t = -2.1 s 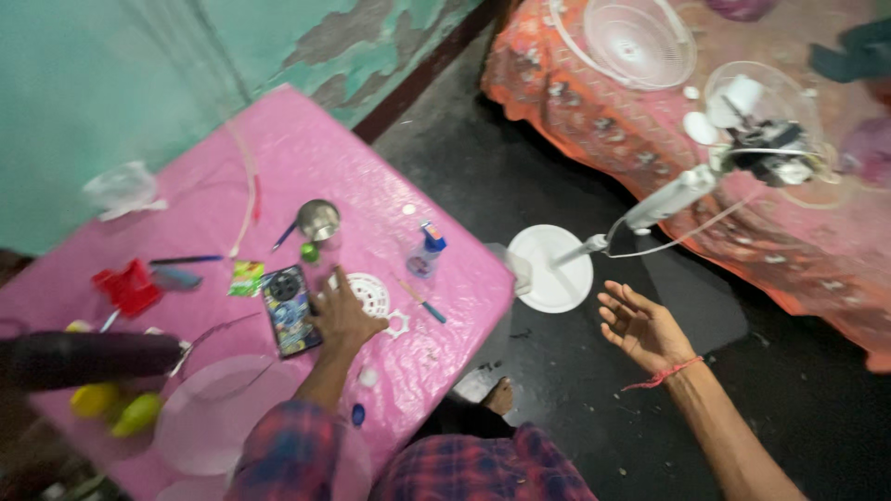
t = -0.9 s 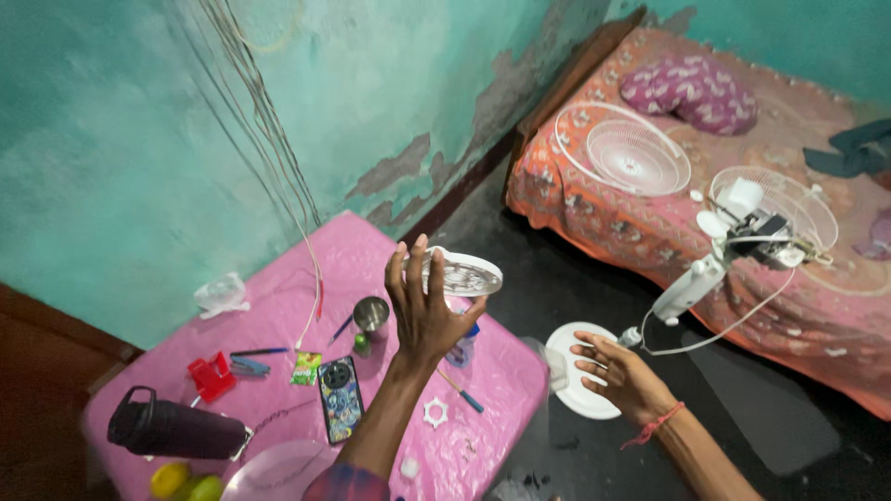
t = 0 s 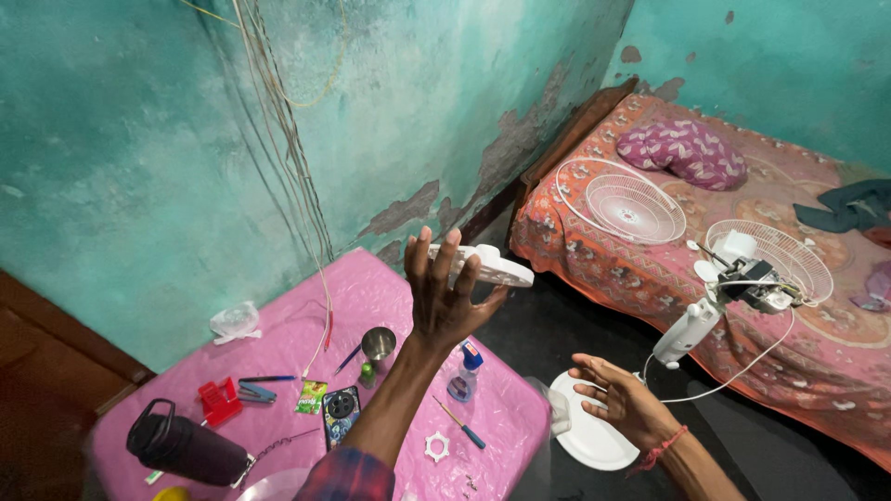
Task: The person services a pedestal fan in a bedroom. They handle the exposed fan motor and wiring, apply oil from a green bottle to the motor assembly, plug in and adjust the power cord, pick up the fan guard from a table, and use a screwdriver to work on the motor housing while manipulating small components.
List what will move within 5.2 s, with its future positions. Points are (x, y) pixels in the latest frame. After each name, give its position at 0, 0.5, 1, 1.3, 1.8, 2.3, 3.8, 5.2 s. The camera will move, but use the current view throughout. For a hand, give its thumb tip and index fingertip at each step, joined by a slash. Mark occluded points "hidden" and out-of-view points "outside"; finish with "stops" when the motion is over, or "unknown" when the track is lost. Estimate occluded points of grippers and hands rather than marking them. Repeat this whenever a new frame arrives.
round white slotted motor cover: (487, 266) (455, 306) (417, 408) (414, 415) (388, 419) stops
white pedestal fan with exposed motor: (688, 331) (688, 331) (688, 331) (688, 331) (688, 331) (688, 331) (718, 344) (744, 373)
left hand: (504, 281)/(474, 258) (476, 335)/(424, 261) (436, 441)/(395, 370) (431, 445)/(393, 381) (504, 366)/(507, 352) (687, 370)/(675, 355) (719, 341)/(688, 337) outside
right hand: (597, 363)/(575, 361) (600, 374)/(576, 368) (592, 396)/(572, 394) (655, 424)/(635, 422) (770, 466)/(742, 453) outside (873, 332)/(844, 336) (611, 449)/(599, 449)

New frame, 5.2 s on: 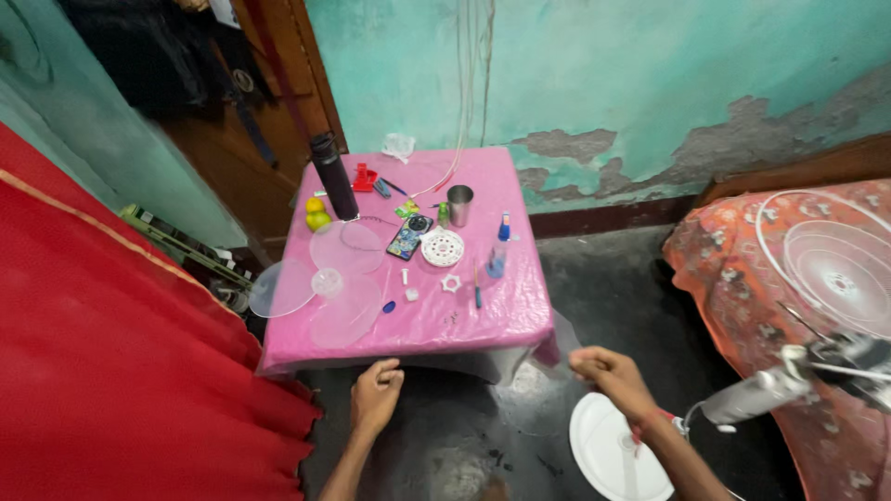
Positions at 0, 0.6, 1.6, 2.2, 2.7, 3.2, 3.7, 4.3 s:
white pedestal fan with exposed motor: (759, 392) (759, 392) (759, 392) (846, 404) (830, 408) (824, 407) (819, 412) (813, 412)
small white oscillation knob pin: (405, 276) (404, 283) outside outside outside outside outside outside
left hand: (405, 364)/(399, 349) (345, 332)/(347, 321) (767, 416)/(773, 382) (843, 443)/(838, 417) (825, 436)/(816, 416) stops
right hand: (572, 357)/(565, 356) (395, 279)/(399, 270) outside outside outside outside outside outside

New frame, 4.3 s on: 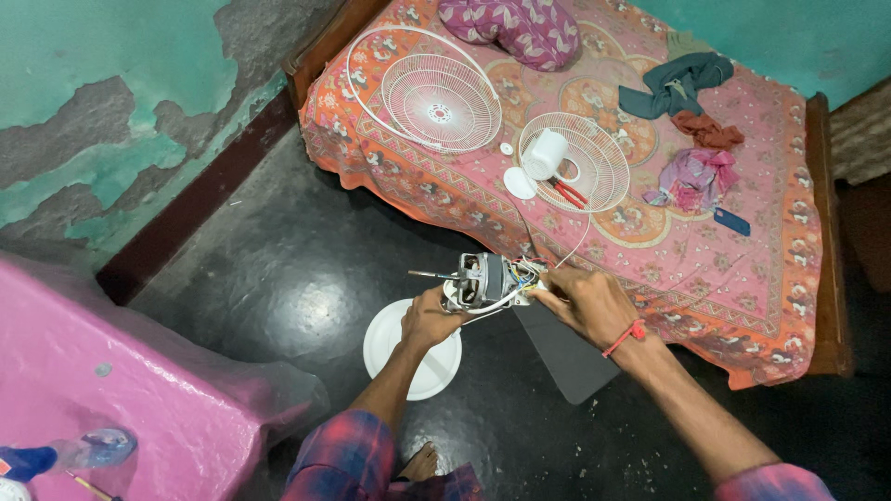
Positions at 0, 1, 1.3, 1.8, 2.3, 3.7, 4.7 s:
small white oscillation knob pin: (536, 288) (535, 295) (541, 297) (540, 293) (541, 295) (573, 283) outside
left hand: (477, 315)/(461, 296) (451, 310)/(434, 279) (443, 303)/(428, 275) (417, 295)/(407, 269) (419, 288)/(408, 262) (395, 299)/(384, 271) outside
right hand: (535, 297)/(547, 289) (554, 303)/(533, 281) (540, 301)/(539, 277) (560, 300)/(540, 277) (535, 290)/(540, 277) (578, 259)/(561, 257) outside

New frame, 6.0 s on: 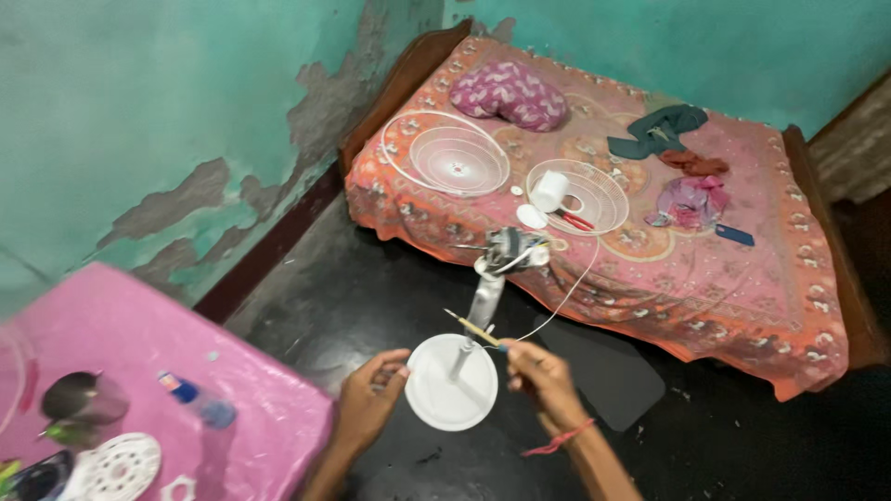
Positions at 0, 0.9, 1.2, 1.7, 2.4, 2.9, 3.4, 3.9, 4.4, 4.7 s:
white pedestal fan with exposed motor: (486, 298) (484, 314) (476, 316) (472, 318) (474, 317) (473, 312) (475, 308) (476, 308) (482, 306) (486, 300)
blue-handled screwdriver: (487, 338) (571, 243) (562, 241) (556, 244) (556, 242) (542, 239) (540, 230) stops
left hand: (404, 371)/(404, 353) (514, 288)/(510, 229) (509, 290)/(502, 238) (507, 290)/(501, 236) (507, 289)/(500, 235) (506, 288)/(501, 234) (506, 284)/(500, 231) (506, 285)/(496, 231) (510, 282)/(503, 226) (519, 276)/(511, 220)
right hand: (515, 350)/(500, 347) (575, 242)/(572, 238) (566, 241)/(562, 238) (558, 243)/(555, 239) (555, 244)/(552, 239) (546, 245)/(539, 240) (538, 238)/(530, 211) (539, 237)/(540, 226) (543, 232)/(535, 215) (537, 222)/(539, 202)

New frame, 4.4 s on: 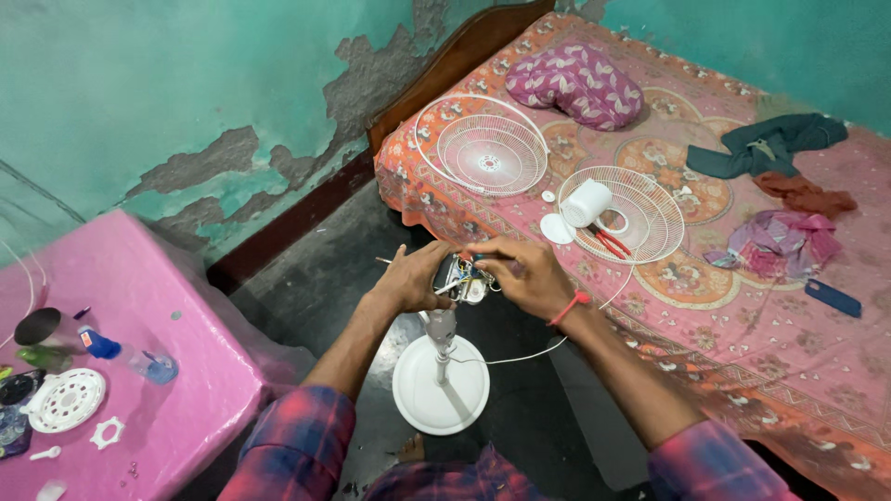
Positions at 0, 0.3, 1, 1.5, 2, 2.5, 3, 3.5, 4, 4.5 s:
left hand: (453, 311)/(461, 245) (458, 309)/(465, 241) (458, 309)/(468, 237) (457, 310)/(470, 240) (459, 311)/(471, 236) (455, 310)/(465, 236) (455, 312)/(468, 239) (455, 311)/(465, 238) (473, 287)/(472, 239) (472, 267)/(483, 255)
right hand: (477, 267)/(470, 244) (470, 253)/(477, 229) (476, 261)/(468, 241) (462, 254)/(472, 229) (462, 251)/(466, 231) (456, 250)/(465, 235) (476, 258)/(478, 227) (472, 257)/(482, 232) (471, 253)/(468, 237) (471, 255)/(485, 243)

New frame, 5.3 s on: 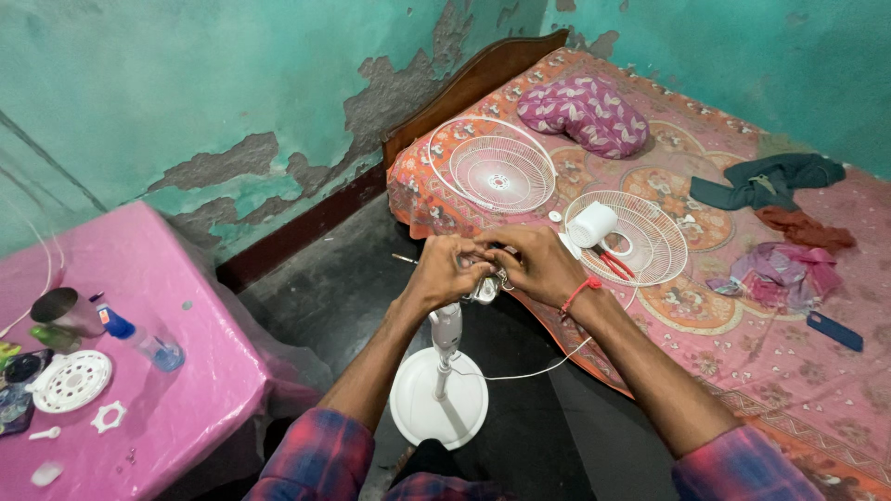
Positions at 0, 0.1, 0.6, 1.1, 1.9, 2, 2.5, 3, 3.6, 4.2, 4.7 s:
blue-handled screwdriver: (493, 252) (497, 250) (485, 256) (499, 251) (488, 249) (488, 249) (491, 263) (491, 264) (494, 265) (516, 246) (480, 241)
tiny metal screw: hidden hidden hidden hidden hidden hidden hidden hidden hidden (475, 289) (391, 277)
left hand: (489, 269)/(492, 254) (491, 269)/(491, 256) (489, 268)/(488, 253) (494, 272)/(496, 256) (492, 269)/(484, 256) (495, 269)/(481, 255) (483, 311)/(474, 291) (480, 300)/(477, 289) (480, 300)/(477, 289) (478, 298)/(473, 293) (385, 277)/(391, 276)
right hand: (491, 256)/(480, 239) (487, 255)/(492, 239) (483, 259)/(476, 236) (483, 252)/(494, 238) (481, 252)/(491, 237) (486, 247)/(490, 236) (490, 255)/(486, 233) (492, 252)/(483, 227) (490, 259)/(489, 232) (514, 246)/(516, 222) (498, 220)/(501, 202)

